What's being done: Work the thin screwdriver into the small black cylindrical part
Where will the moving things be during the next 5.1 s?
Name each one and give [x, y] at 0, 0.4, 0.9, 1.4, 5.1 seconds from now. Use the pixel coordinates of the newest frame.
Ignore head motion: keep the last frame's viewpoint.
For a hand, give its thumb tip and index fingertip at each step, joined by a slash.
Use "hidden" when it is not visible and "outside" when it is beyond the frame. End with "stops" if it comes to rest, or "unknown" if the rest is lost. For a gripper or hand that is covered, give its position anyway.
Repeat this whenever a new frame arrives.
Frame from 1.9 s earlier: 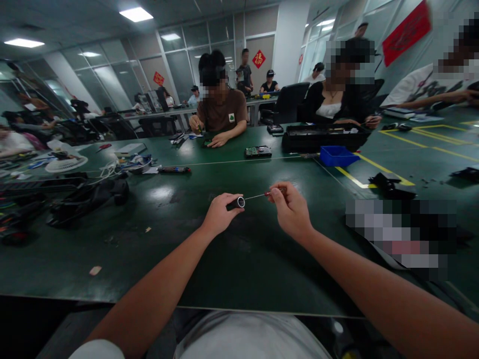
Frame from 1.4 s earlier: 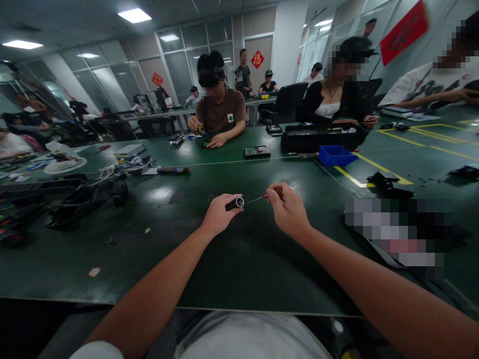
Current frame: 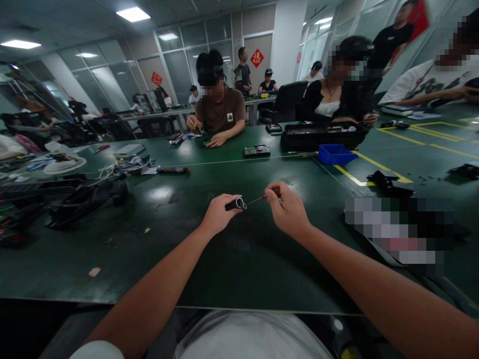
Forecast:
left hand: [241, 210]/[242, 196] [236, 201]/[234, 189] [241, 204]/[238, 201] [237, 208]/[238, 205] unknown
right hand: [268, 191]/[265, 193] [268, 190]/[266, 192] [268, 190]/[264, 193] [267, 191]/[264, 194] [258, 198]/[257, 198]

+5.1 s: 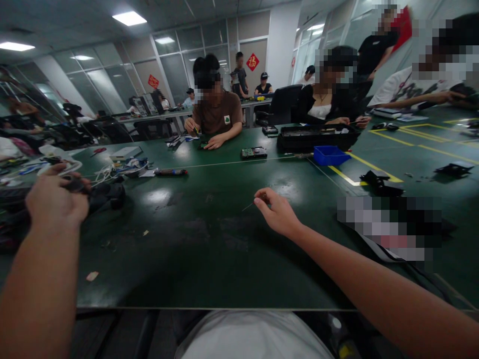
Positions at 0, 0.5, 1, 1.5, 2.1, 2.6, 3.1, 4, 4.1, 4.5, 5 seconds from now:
small black cylinder with silver rim: hidden [222, 193] [238, 198] [242, 206] stops
thin red-handled screwdriver: [256, 201] [263, 199] [251, 205] [269, 197] [263, 195] stops
right hand: [256, 199]/[255, 199] [251, 200]/[259, 203] [243, 204]/[250, 207] [270, 187]/[270, 192] [269, 189]/[267, 189] [267, 191]/[265, 190] [263, 192]/[263, 193] [264, 194]/[262, 195] [263, 194]/[263, 196] [267, 191]/[261, 191] [273, 181]/[269, 188]

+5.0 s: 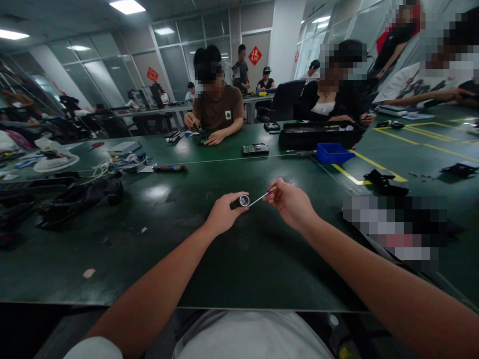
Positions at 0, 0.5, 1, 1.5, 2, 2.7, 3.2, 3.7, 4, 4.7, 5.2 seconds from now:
right hand: [276, 178]/[271, 186] [274, 184]/[270, 187] [268, 189]/[265, 193] [268, 188]/[264, 185] [278, 178]/[273, 184] [268, 188]/[264, 189] [271, 187]/[267, 187] [270, 187]/[267, 189] [270, 187]/[266, 188] [265, 191]/[262, 193] [268, 190]/[262, 189]

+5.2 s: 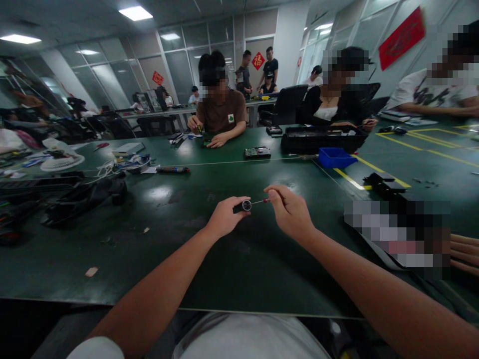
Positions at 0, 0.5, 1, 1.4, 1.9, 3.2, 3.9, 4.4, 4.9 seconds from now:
right hand: [270, 193]/[264, 192] [276, 182]/[274, 190] [276, 187]/[271, 190] [272, 191]/[268, 192] [273, 190]/[269, 191] [271, 193]/[266, 191] [275, 186]/[271, 191] [268, 193]/[265, 194] [269, 190]/[267, 195]

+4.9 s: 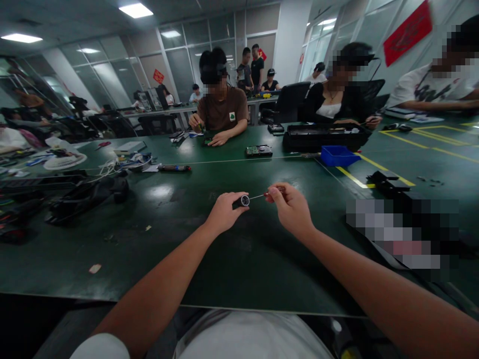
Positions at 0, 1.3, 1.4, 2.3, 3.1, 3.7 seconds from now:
small black cylinder with silver rim: [242, 201] [241, 202] [241, 202] [239, 200] [229, 189] [244, 204]
thin red-handled screwdriver: [265, 195] [267, 194] [267, 194] [270, 191] [272, 188] [273, 188]
left hand: [247, 207]/[249, 195] [245, 207]/[249, 195] [246, 207]/[249, 195] [244, 206]/[245, 195] [236, 193]/[235, 182] [248, 207]/[249, 204]
right hand: [271, 188]/[268, 193] [275, 184]/[270, 190] [274, 185]/[269, 191] [278, 185]/[273, 188] stops

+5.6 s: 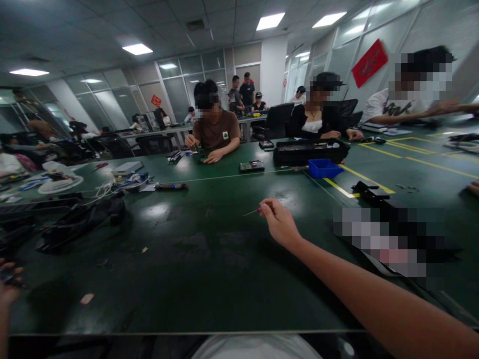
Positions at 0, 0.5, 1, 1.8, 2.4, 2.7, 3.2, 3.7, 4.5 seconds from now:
small black cylinder with silver rim: hidden hidden [104, 243] [238, 219] stops
right hand: [263, 205]/[260, 207] [262, 205]/[259, 208] [259, 208]/[257, 208] [273, 203]/[268, 201] [258, 211]/[261, 214] [260, 211]/[258, 213] [266, 198]/[263, 205] [266, 202]/[263, 204] [264, 199]/[266, 208]

